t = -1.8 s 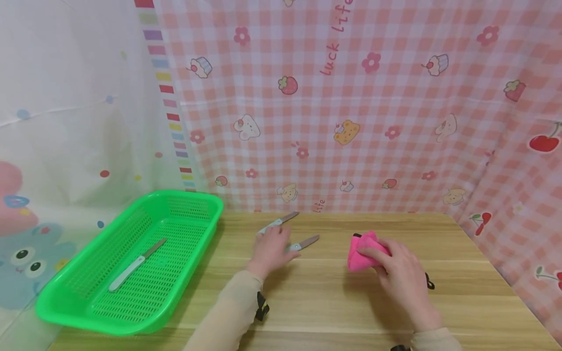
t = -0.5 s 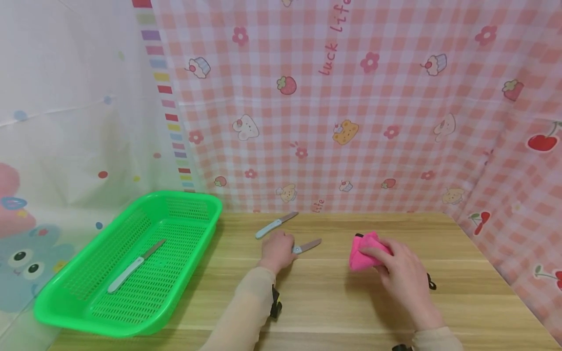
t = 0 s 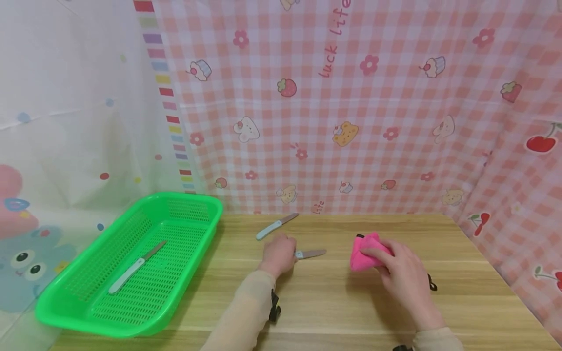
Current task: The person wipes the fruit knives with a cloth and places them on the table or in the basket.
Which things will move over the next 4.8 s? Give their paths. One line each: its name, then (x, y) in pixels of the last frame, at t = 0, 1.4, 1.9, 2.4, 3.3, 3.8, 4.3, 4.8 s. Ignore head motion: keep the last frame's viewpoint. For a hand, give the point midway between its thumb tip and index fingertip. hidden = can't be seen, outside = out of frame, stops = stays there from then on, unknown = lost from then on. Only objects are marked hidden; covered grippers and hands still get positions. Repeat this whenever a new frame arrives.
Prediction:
fruit knife with light blue handle: (302, 255) (307, 233) (308, 244) (309, 254) (310, 262) (309, 262) (305, 265) (299, 263)
pink cloth: (370, 253) (372, 251) (369, 244) (352, 248) (339, 251) (342, 246) (353, 241) (360, 239)
left hand: (293, 253) (302, 235) (303, 244) (303, 254) (304, 259) (304, 260) (302, 261) (296, 261)
right hand: (364, 254) (366, 252) (362, 247) (344, 251) (329, 254) (334, 248) (345, 243) (353, 241)

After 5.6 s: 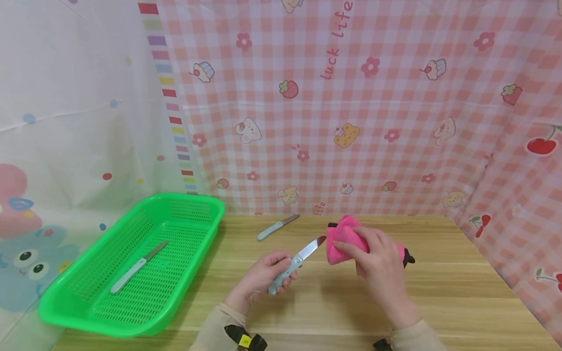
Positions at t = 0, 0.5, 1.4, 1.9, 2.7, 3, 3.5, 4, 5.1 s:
pink cloth: (350, 242) (335, 250) (337, 247) (346, 244) (354, 245) (351, 245) (334, 247) (329, 250) (347, 241)
right hand: (344, 245) (326, 253) (329, 249) (339, 246) (347, 246) (344, 246) (327, 250) (321, 252) (340, 243)

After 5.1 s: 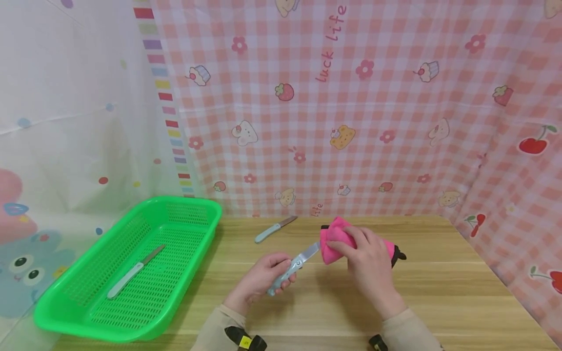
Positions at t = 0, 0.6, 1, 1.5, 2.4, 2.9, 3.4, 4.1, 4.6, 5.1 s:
fruit knife with light blue handle: (297, 263) (294, 261) (291, 258) (291, 257) (288, 246) (288, 243) (288, 244) (293, 249) (296, 254) (296, 253)
pink cloth: (344, 242) (351, 240) (353, 242) (355, 243) (355, 243) (354, 242) (352, 241) (331, 247) (324, 251) (337, 249)
left hand: (293, 261) (290, 259) (288, 258) (289, 257) (285, 245) (283, 242) (284, 243) (288, 246) stops
right hand: (337, 244) (343, 241) (346, 243) (347, 243) (348, 245) (348, 244) (345, 244) (323, 249) (320, 251) (330, 250)

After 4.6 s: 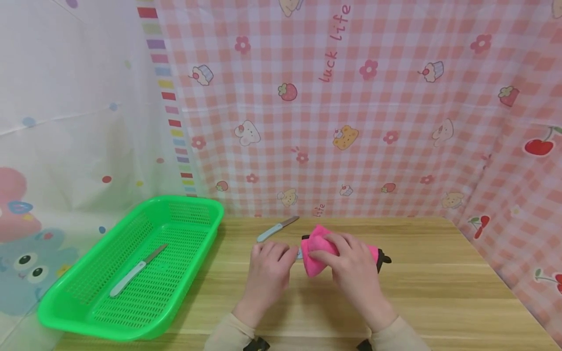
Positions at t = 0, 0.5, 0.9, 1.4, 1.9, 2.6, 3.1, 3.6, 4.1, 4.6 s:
pink cloth: (327, 252) (339, 249) (346, 248) (355, 247) (361, 247) (347, 246) (329, 251) (327, 252) (339, 250) (347, 249)
right hand: (322, 252) (332, 251) (339, 248) (348, 247) (354, 248) (340, 247) (324, 252) (321, 253) (333, 250) (339, 248)

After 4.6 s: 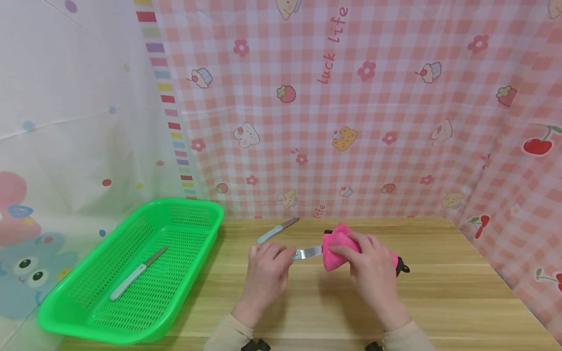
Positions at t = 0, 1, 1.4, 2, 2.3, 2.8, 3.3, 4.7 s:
pink cloth: (347, 250) (357, 249) (360, 249) (351, 249) (333, 252) (327, 256) (329, 256) (351, 251)
right hand: (339, 249) (349, 249) (353, 249) (344, 249) (328, 253) (320, 256) (324, 255) (343, 250)

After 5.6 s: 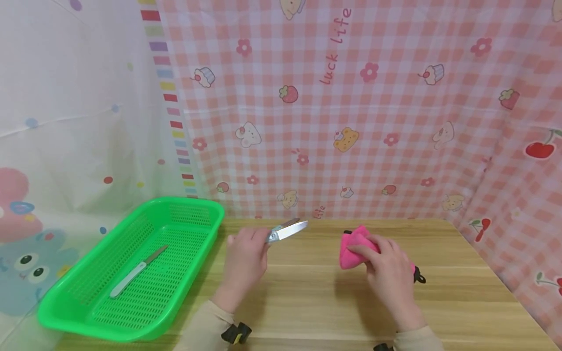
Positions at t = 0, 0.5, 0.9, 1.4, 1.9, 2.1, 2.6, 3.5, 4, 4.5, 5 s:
fruit knife with light blue handle: (273, 237) (235, 211) (205, 203) (175, 210) (167, 225) (166, 230) (164, 246) (165, 257) stops
left hand: (270, 235) (233, 213) (206, 203) (180, 209) (169, 226) (168, 232) (166, 243) (166, 255) (167, 256) (173, 250) (182, 226)

